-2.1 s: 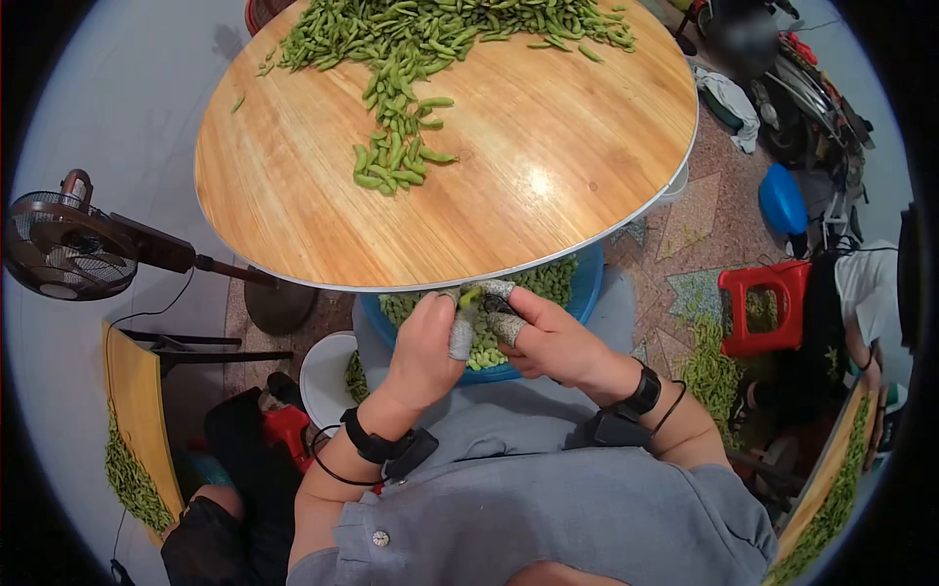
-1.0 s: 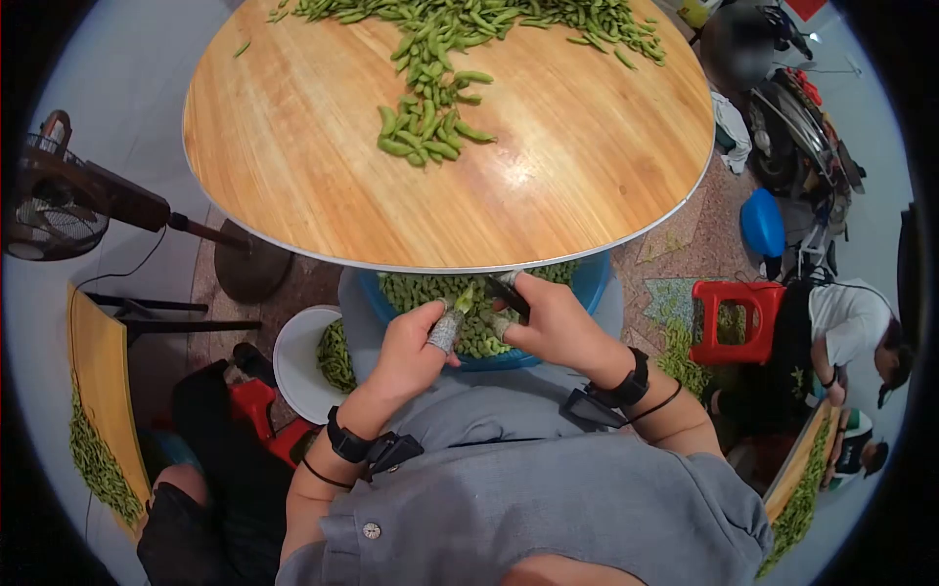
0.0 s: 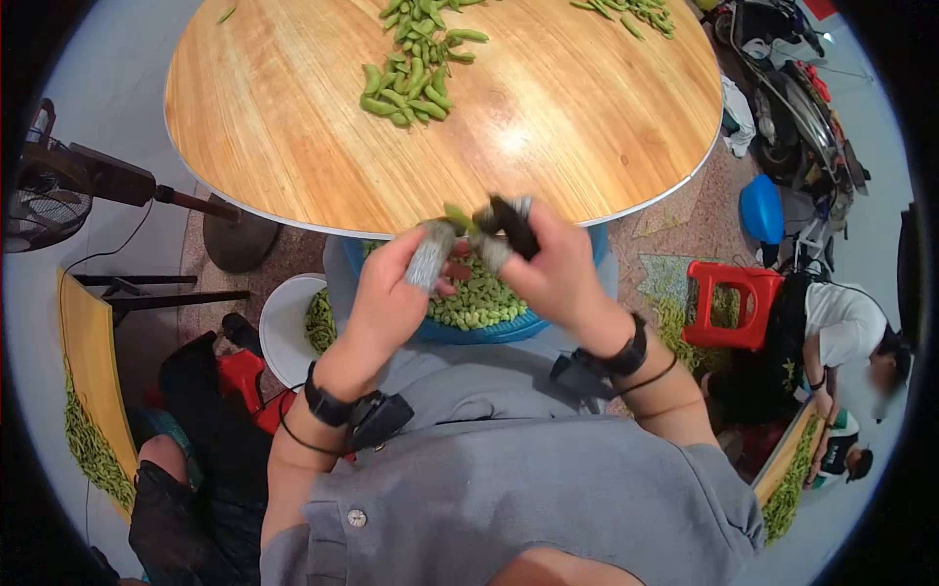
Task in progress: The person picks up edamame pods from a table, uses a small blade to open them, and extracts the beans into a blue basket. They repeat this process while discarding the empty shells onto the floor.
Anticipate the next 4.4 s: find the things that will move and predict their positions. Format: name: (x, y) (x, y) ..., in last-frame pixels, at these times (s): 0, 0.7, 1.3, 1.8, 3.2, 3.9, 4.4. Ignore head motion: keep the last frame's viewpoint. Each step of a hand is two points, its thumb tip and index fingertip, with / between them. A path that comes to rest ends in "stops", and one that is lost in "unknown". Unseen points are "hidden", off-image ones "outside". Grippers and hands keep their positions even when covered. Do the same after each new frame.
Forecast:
small black blade: (512, 226) (515, 267) (521, 274) (532, 279) (536, 288) (466, 105) (490, 96)
green edamame pod: (459, 220) (469, 253) (480, 268) (484, 260) (501, 309) hidden hidden
left hand: (440, 257)/(455, 241) (475, 275)/(485, 268) (481, 292)/(472, 281) (490, 285)/(486, 272) (502, 327)/(495, 335) (318, 341)/(302, 347) (421, 278)/(398, 281)
right hand: (488, 240)/(500, 218) (521, 290)/(495, 247) (524, 296)/(492, 270) (532, 297)/(506, 276) (517, 298)/(516, 309) (458, 127)/(476, 114) (474, 116)/(494, 107)

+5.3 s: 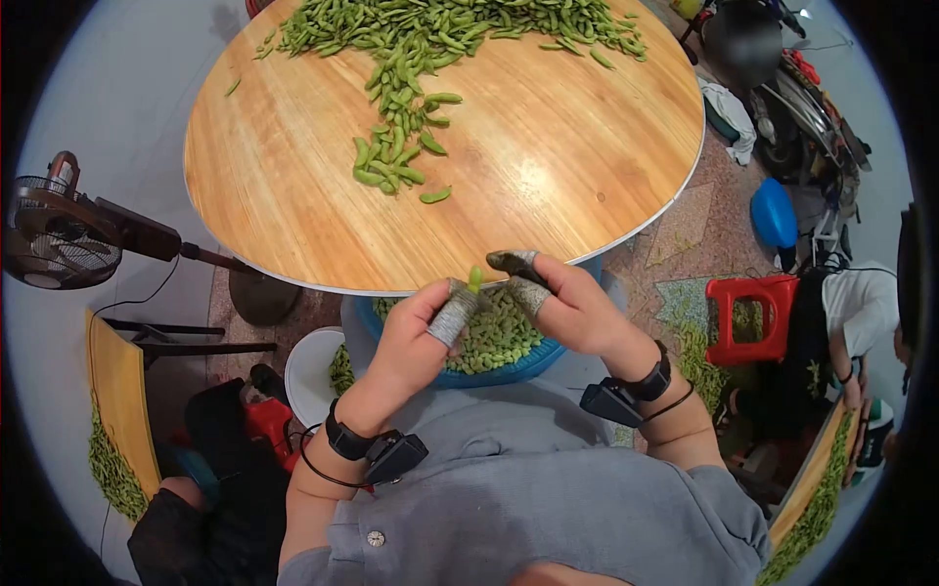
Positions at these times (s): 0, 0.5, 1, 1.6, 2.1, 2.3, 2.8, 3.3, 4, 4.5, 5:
small black blade: (522, 270) (517, 304) (517, 325) (530, 313) (510, 318) (503, 331) (487, 303) (427, 209) (423, 163) (487, 299) (487, 308)
green edamame pod: (475, 278) (486, 286) (492, 316) (493, 313) (466, 331) (477, 345) (410, 341) (351, 362) hidden hidden hidden
green edamame pod: (436, 195) (436, 195) (436, 195) (436, 195) (436, 195) (436, 195) (436, 195) (422, 220) hidden hidden hidden
green edamame pod: hidden hidden hidden hidden hidden hidden hidden hidden (410, 179) (445, 303) (451, 301)
left hand: (469, 314)/(477, 313) (481, 315)/(484, 317) (482, 333)/(493, 335) (480, 342)/(488, 347) (446, 362)/(449, 363) (462, 365)/(467, 364) (400, 364)/(395, 363) (372, 364)/(366, 352) (311, 390)/(297, 370) (437, 320)/(454, 312) (449, 321)/(451, 310)
right hand: (521, 299)/(498, 268) (529, 334)/(500, 307) (531, 343)/(494, 321) (519, 332)/(504, 302) (512, 333)/(516, 312) (492, 349)/(493, 333) (478, 316)/(483, 300) (424, 224)/(442, 213) (423, 178)/(431, 163) (485, 313)/(466, 289) (491, 329)/(462, 299)

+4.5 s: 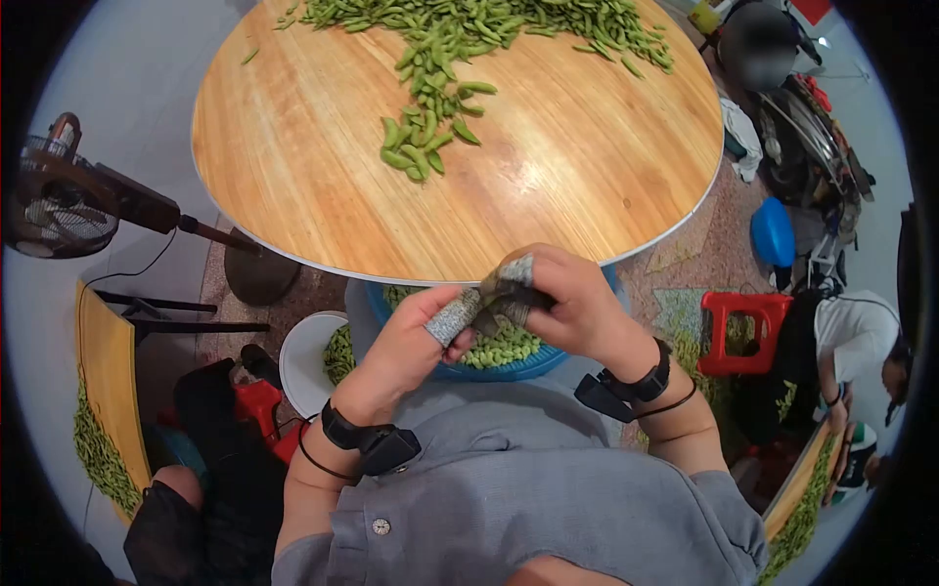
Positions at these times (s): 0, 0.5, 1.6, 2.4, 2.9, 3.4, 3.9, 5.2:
small black blade: (524, 296) (521, 306) (545, 313) (509, 275) (493, 149) (532, 282) (527, 296) (536, 330)
green edamame pod: (478, 297) (484, 296) (508, 330) (397, 332) hidden hidden hidden hidden
green edamame pod: (465, 132) (465, 132) (465, 132) (465, 132) (467, 150) (477, 266) (493, 290) (505, 349)
left hand: (467, 314)/(484, 307) (481, 315)/(482, 305) (496, 349)/(505, 350) (395, 356)/(392, 344) (385, 349)/(385, 325) (477, 292)/(492, 285) (494, 306)/(487, 292) (495, 370)/(499, 372)
right hand: (520, 310)/(504, 284) (524, 327)/(495, 295) (526, 332)/(519, 306) (502, 295)/(509, 276) (482, 166)/(495, 158) (523, 311)/(510, 262) (524, 312)/(495, 272) (532, 350)/(536, 331)

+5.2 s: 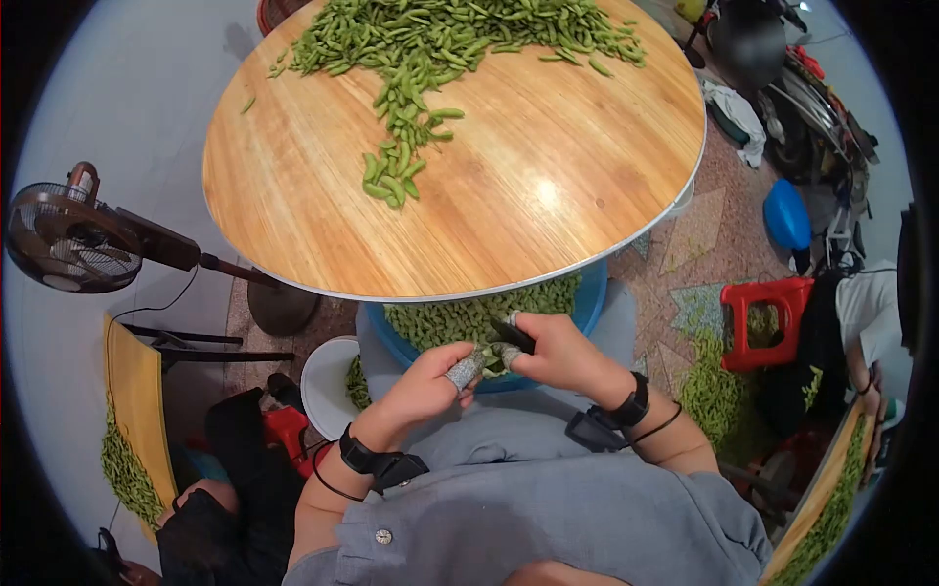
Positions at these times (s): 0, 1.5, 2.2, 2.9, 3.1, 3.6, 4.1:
small black blade: (514, 335) (411, 176) (402, 187) (455, 286) (467, 280) (471, 310) (481, 315)
green edamame pod: hidden hidden (387, 211) (405, 282) (427, 304) (439, 297) (448, 303)
left hand: (475, 375)/(479, 377) (333, 408)/(319, 405) (337, 361)/(345, 355) (420, 307)/(431, 292) (425, 319)/(423, 313) (435, 326)/(449, 312) (447, 332)/(452, 314)
right hand: (510, 355)/(514, 337) (415, 189)/(427, 178) (396, 210)/(410, 196) (433, 308)/(429, 292) (445, 302)/(443, 279) (474, 331)/(454, 313) (486, 338)/(461, 316)

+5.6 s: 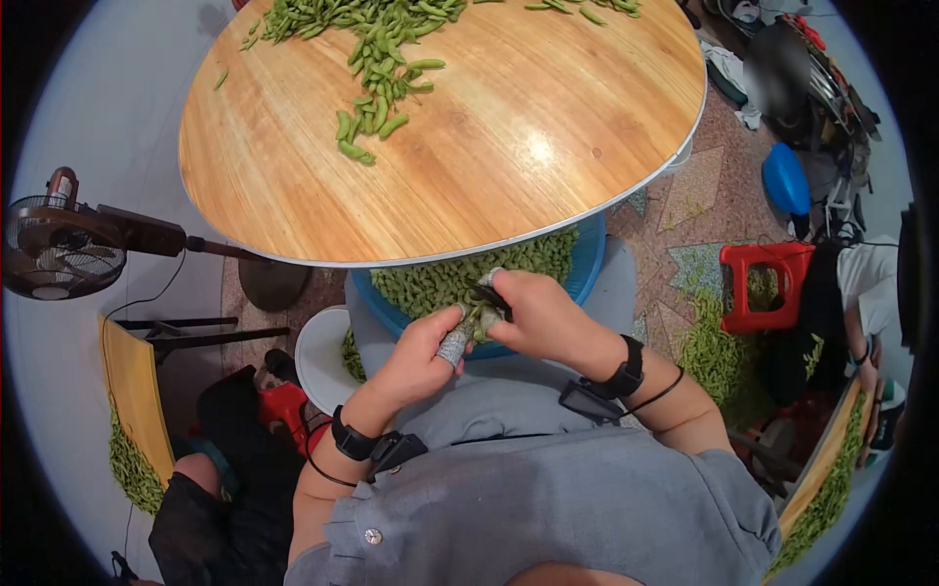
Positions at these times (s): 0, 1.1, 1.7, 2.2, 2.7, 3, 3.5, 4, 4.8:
small black blade: (493, 299) (473, 286) (428, 249) (403, 151) (487, 155) (452, 236) (465, 283) (461, 291) (472, 293)
green edamame pod: (475, 321) (456, 319) (351, 318) (356, 317) hidden hidden hidden hidden hidden
green edamame pod: (354, 151) (354, 151) (354, 151) (391, 155) (449, 162) (408, 260) (418, 276) (433, 280) (449, 291)
left hand: (457, 342)/(468, 337) (449, 320)/(460, 324) (353, 335)/(346, 338) (344, 334)/(339, 322) (314, 371)/(310, 350) (363, 313)/(371, 297) (415, 304)/(419, 279) (423, 312)/(430, 296) (435, 310)/(426, 299)
right hand: (489, 316)/(498, 294) (457, 311)/(457, 305) (425, 266)/(430, 249) (402, 164)/(408, 150) (461, 180)/(458, 169) (429, 267)/(424, 246) (455, 305)/(451, 275) (472, 317)/(446, 294) (474, 314)/(448, 300)

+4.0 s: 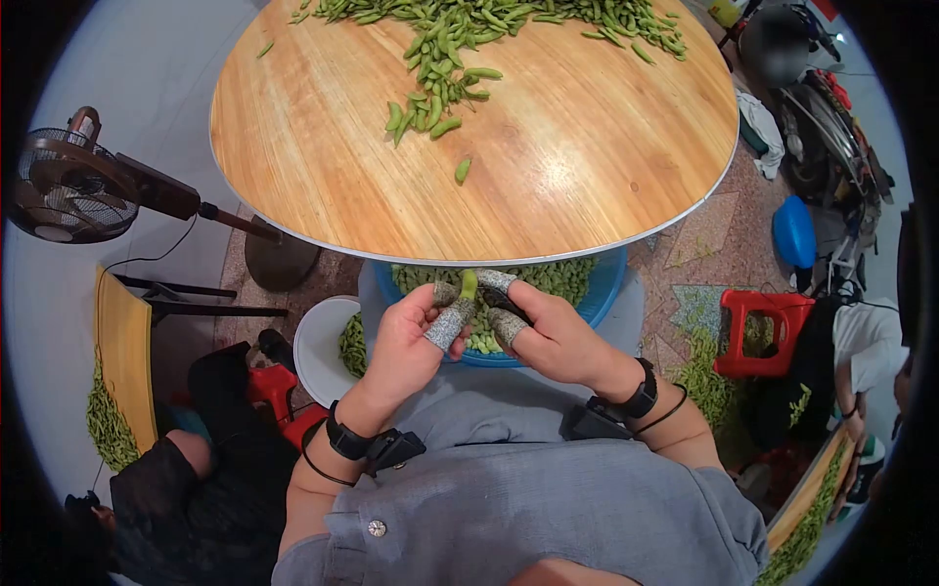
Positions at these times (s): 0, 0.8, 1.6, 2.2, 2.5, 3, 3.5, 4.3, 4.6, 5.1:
small black blade: (500, 300) (510, 303) (500, 325) (486, 305) (458, 163) (507, 306) (502, 300) (509, 305) (509, 306) (518, 303)
green edamame pod: (468, 286) (482, 298) (486, 338) (431, 308) hidden hidden hidden hidden hidden hidden
short green edamame pod: (462, 170) (462, 170) (462, 170) (462, 170) (454, 184) (478, 296) (473, 285) (483, 303) (478, 293) (492, 319)
left hand: (458, 315)/(466, 301) (468, 315)/(461, 303) (467, 362)/(479, 361) (405, 342)/(422, 326) (322, 368)/(322, 344) (455, 310)/(471, 300) (462, 310)/(474, 292) (472, 319)/(466, 303) (464, 312)/(464, 300) (474, 342)/(482, 324)
right hand: (508, 327)/(484, 301) (511, 324)/(486, 307) (497, 346)/(507, 324) (507, 312)/(499, 300) (466, 184)/(474, 171) (509, 314)/(486, 291) (509, 327)/(491, 293) (510, 328)/(483, 308) (514, 334)/(489, 309) (509, 326)/(509, 305)

